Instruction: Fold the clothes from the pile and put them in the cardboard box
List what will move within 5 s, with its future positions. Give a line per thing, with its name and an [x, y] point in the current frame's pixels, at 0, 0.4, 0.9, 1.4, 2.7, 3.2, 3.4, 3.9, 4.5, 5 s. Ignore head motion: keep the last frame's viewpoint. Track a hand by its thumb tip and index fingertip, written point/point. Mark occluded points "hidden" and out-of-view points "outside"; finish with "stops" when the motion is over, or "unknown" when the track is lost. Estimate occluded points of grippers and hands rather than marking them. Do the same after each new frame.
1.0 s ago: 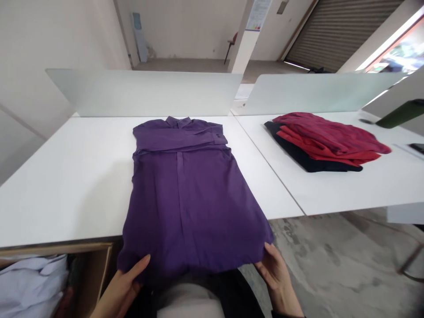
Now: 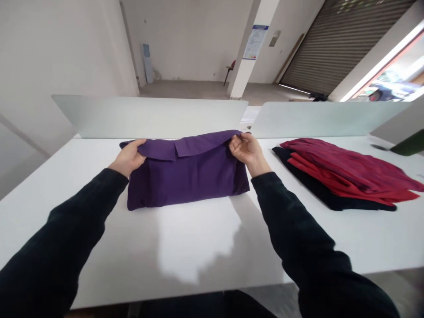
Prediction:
purple button-up shirt: [187, 172] [186, 169] [185, 170] [184, 170] [188, 184] stops
left hand: [145, 141]/[147, 138] [148, 140]/[150, 142] [130, 191]/[130, 194] [136, 191]/[133, 194] [133, 209]/[123, 213] [142, 167]/[137, 172] [128, 169]/[129, 173] [139, 162]/[140, 161] [135, 161]/[135, 161] [136, 159]/[137, 157]
right hand: [239, 134]/[239, 136] [219, 144]/[218, 144] [244, 178]/[243, 182] [241, 183]/[242, 185] [246, 189]/[255, 196] [231, 165]/[230, 165] [235, 166]/[233, 165] [230, 158]/[230, 161] [232, 159]/[231, 157] [228, 159]/[231, 162]

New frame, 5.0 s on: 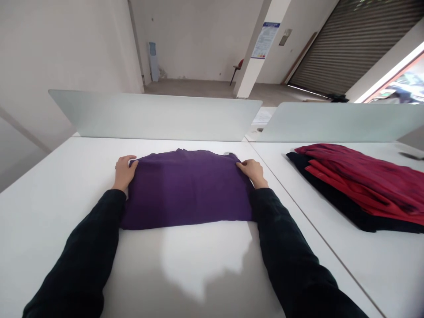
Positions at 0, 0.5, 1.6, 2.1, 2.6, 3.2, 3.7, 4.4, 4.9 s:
purple button-up shirt: [188, 189] [191, 186] [225, 251] [184, 223] [191, 218] [185, 218] [188, 216] [198, 253] outside
left hand: [136, 160]/[137, 158] [210, 222]/[202, 194] outside/[231, 284] [166, 249]/[180, 237] [152, 225]/[138, 211] [142, 220]/[129, 206] [138, 229]/[125, 213] [162, 278]/[165, 248] unknown
right hand: [237, 163]/[239, 167] [241, 183]/[242, 180] unknown

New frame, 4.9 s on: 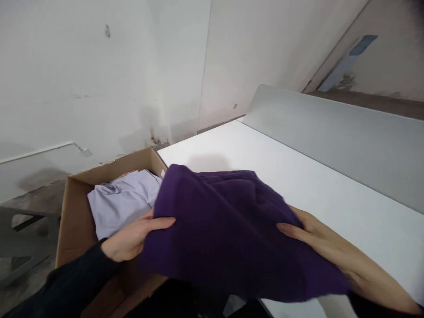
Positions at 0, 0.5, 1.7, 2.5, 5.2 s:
purple button-up shirt: [229, 238] [126, 194] hidden hidden hidden
left hand: [177, 219]/[180, 212] [89, 206]/[80, 196] outside outside unknown
right hand: [274, 224]/[259, 207] [169, 178]/[163, 169] outside unknown

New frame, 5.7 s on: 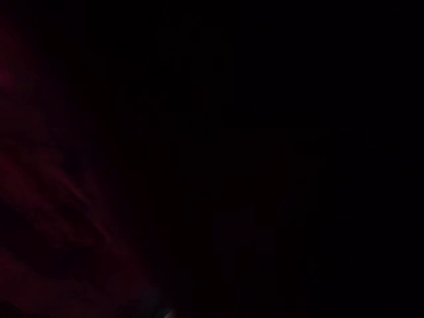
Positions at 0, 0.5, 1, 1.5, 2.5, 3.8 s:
red plaid shirt: hidden [181, 167] [172, 178] [176, 174] [180, 154] [179, 178]

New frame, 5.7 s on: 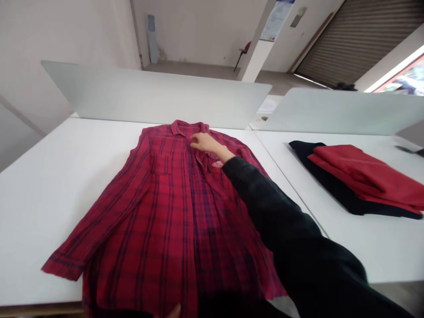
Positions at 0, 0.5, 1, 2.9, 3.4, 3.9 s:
red plaid shirt: [182, 208] [183, 206] [185, 204] [191, 200] [190, 201] [193, 200]
right hand: [192, 145]/[190, 142] [280, 272]/[273, 267] [266, 276]/[261, 272] unknown

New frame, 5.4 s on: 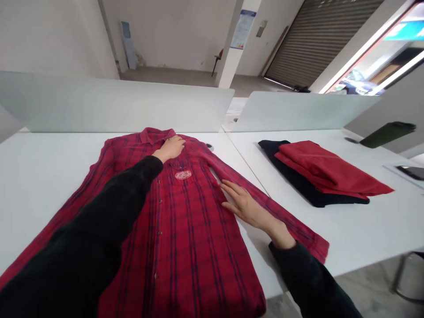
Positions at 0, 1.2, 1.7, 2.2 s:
red plaid shirt: [169, 212] [162, 214] [160, 214] [158, 213]
left hand: [184, 145]/[185, 144] [118, 185]/[119, 171] unknown
right hand: [225, 202]/[220, 187] [237, 186]/[232, 181] [199, 195]/[194, 189] [200, 195]/[194, 189]

